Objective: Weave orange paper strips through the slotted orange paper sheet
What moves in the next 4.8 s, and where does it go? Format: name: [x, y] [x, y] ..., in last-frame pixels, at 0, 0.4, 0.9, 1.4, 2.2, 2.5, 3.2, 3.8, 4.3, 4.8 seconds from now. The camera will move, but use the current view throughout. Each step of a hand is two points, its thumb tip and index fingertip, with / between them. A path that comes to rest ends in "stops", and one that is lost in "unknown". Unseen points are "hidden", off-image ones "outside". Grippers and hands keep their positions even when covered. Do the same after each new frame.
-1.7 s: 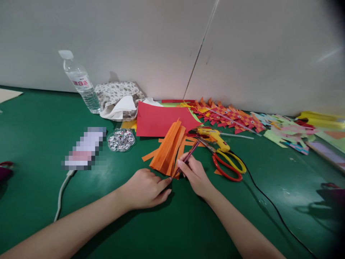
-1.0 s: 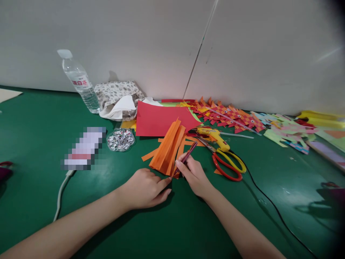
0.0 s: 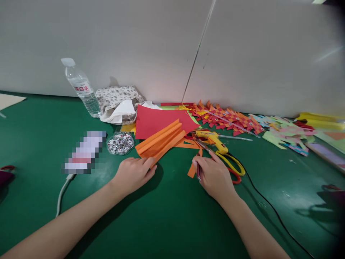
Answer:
pleated orange paper sheet: [161, 142] [161, 139] [198, 146] [181, 149] [170, 154] [170, 157] [171, 157] [167, 159] [166, 157] [166, 157]
pink craft knife: [198, 168] [206, 171] [209, 185] [201, 174] [194, 171] [193, 174] [197, 171] [192, 176] [221, 168] [198, 165]
orange paper strip: [195, 163] [198, 152] hidden hidden hidden hidden hidden hidden [199, 151] [199, 151]
left hand: [155, 166]/[150, 164] [149, 157]/[144, 161] [162, 180]/[164, 176] [153, 170]/[162, 165] [155, 161]/[154, 147] [156, 160]/[157, 152] [143, 148]/[142, 146] [158, 169]/[159, 169] stops
right hand: [197, 165]/[192, 166] [196, 160]/[192, 163] [188, 169]/[205, 173] [196, 171]/[189, 177] [187, 169]/[188, 170] [188, 171]/[188, 174] [192, 166]/[191, 170] [188, 171]/[187, 178] [209, 158]/[206, 151] [192, 163]/[193, 166]

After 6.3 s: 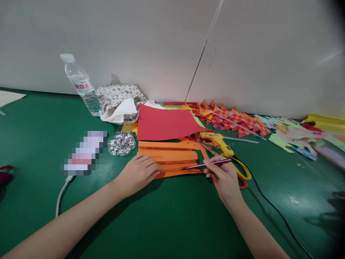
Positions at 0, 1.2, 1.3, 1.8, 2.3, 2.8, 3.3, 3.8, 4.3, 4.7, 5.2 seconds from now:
pink craft knife: [208, 165] [216, 164] [202, 167] [201, 167] [225, 163] [228, 163] [189, 170] [216, 164] [223, 165] [189, 170] [218, 166]
right hand: [203, 160]/[208, 164] [211, 161]/[215, 165] [197, 165]/[199, 168] [196, 162]/[200, 166] [220, 159]/[225, 162] [222, 158]/[227, 163] [185, 169]/[187, 172] [211, 159]/[217, 165] [214, 161]/[218, 166] [184, 168]/[188, 172] [211, 161]/[216, 168]

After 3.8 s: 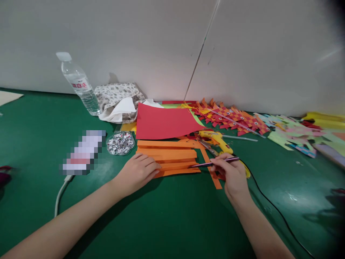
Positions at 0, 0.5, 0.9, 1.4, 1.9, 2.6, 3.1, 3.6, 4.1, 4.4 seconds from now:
pink craft knife: [215, 163] [222, 163] [188, 168] [217, 164] [227, 164] [223, 164] [190, 167] [217, 163] [189, 167] [204, 164]
right hand: [210, 158]/[216, 163] [213, 159]/[217, 164] [183, 166]/[187, 170] [210, 159]/[215, 166] [219, 158]/[223, 165] [215, 158]/[219, 165] [185, 164]/[188, 170] [209, 158]/[213, 165] [185, 164]/[188, 168] [199, 160]/[203, 164]

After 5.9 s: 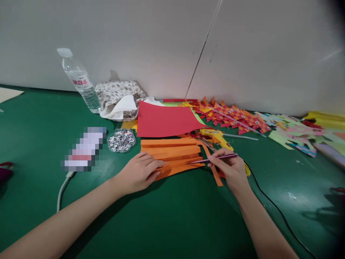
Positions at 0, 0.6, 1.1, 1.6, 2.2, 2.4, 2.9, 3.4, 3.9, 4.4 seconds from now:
pink craft knife: [214, 159] [191, 166] [225, 158] [205, 161] [210, 156] [218, 159] [192, 165] [196, 162] [214, 159] [187, 165]
left hand: [159, 171]/[165, 166] [158, 172]/[167, 165] [155, 165]/[161, 160] [159, 168]/[163, 165] [158, 168]/[163, 163] [157, 168]/[162, 164] [157, 169]/[163, 166] stops
right hand: [208, 155]/[212, 160] [186, 164]/[191, 168] [218, 152]/[221, 156] [192, 164]/[195, 162] [203, 157]/[200, 154] [210, 155]/[203, 153] [188, 158]/[191, 166] [192, 156]/[197, 164] [208, 151]/[214, 161] [185, 160]/[189, 166]

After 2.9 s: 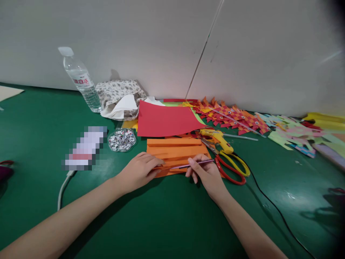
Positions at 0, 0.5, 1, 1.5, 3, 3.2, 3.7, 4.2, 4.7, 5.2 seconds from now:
pink craft knife: [193, 165] [197, 162] [215, 159] [188, 165] [246, 158] [204, 161] [189, 167] [197, 166] [190, 167] [190, 167]
right hand: [189, 158]/[192, 165] [193, 155]/[197, 164] [209, 151]/[214, 161] [186, 159]/[190, 165] [242, 149]/[245, 157] [202, 158]/[206, 161] [184, 163]/[188, 168] [194, 160]/[198, 165] [185, 164]/[189, 169] [184, 164]/[188, 169]

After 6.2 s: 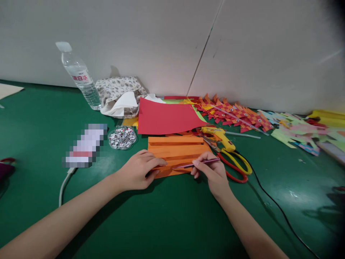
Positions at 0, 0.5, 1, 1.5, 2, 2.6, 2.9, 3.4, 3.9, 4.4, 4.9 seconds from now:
pink craft knife: [197, 164] [199, 164] [191, 164] [221, 152] [203, 153] [208, 181] [204, 176] [203, 174] [191, 165] [191, 165] [198, 164]
right hand: [193, 159]/[197, 165] [194, 160]/[198, 165] [187, 160]/[192, 166] [216, 150]/[216, 149] [193, 161]/[199, 169] [207, 186]/[190, 171] [197, 165]/[197, 172] [208, 157]/[202, 172] [183, 162]/[190, 166] [185, 161]/[192, 165] [189, 159]/[197, 166]

